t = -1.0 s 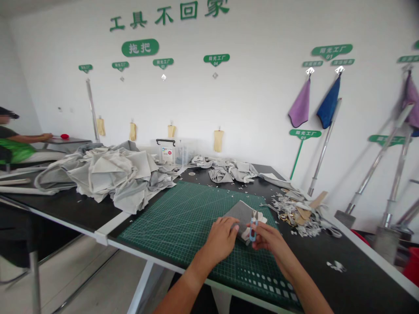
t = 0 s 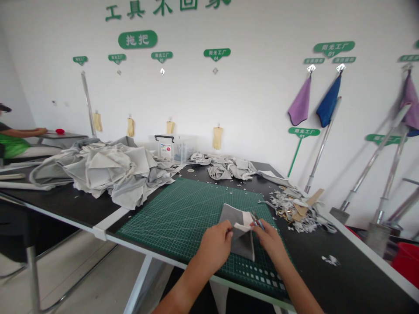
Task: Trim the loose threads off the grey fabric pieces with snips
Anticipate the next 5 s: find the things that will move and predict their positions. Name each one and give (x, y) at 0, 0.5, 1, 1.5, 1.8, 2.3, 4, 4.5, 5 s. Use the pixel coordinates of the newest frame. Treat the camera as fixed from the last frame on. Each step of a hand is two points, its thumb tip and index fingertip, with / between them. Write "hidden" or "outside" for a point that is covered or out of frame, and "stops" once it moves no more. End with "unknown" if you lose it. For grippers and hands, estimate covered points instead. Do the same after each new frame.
blue-handled thread snips: (258, 222) (258, 224) (249, 231) (255, 228) (253, 230) (252, 230) (214, 199) (212, 202) hidden
grey fabric piece with white backing: (238, 231) (233, 229) (222, 225) (224, 227) (223, 227) (222, 228) (217, 228) stops
left hand: (230, 234)/(233, 236) (215, 222)/(217, 225) (192, 219)/(187, 210) (195, 226)/(195, 228) (200, 224)/(195, 219) (198, 208)/(196, 203) (204, 198)/(206, 198) (206, 199)/(208, 200) (207, 199)/(209, 200)
right hand: (253, 225)/(253, 228) (253, 225)/(256, 231) (246, 231)/(246, 226) (251, 229)/(253, 233) (249, 230)/(250, 232) (249, 230)/(251, 234) (215, 199)/(213, 205) (215, 199)/(214, 210) (214, 202)/(214, 211)

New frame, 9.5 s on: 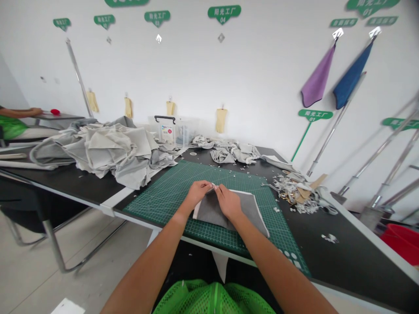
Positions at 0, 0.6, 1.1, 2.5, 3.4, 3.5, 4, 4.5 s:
blue-handled thread snips: hidden hidden hidden (231, 178) (295, 129) (312, 122) (298, 254) (295, 259)
grey fabric piece with white backing: (222, 212) (222, 212) (222, 212) (223, 205) (229, 154) (236, 141) (231, 215) (236, 233)
left hand: (212, 185)/(214, 187) (212, 185)/(213, 187) (212, 186)/(214, 187) (208, 180)/(210, 181) (212, 102)/(210, 105) (210, 95)/(208, 97) (197, 233)/(202, 238) (209, 185)/(204, 189)
right hand: (216, 187)/(218, 194) (216, 187)/(218, 193) (217, 187)/(218, 194) (226, 178)/(224, 181) (286, 125)/(287, 135) (298, 122)/(296, 131) (287, 252)/(276, 243) (286, 260)/(276, 256)

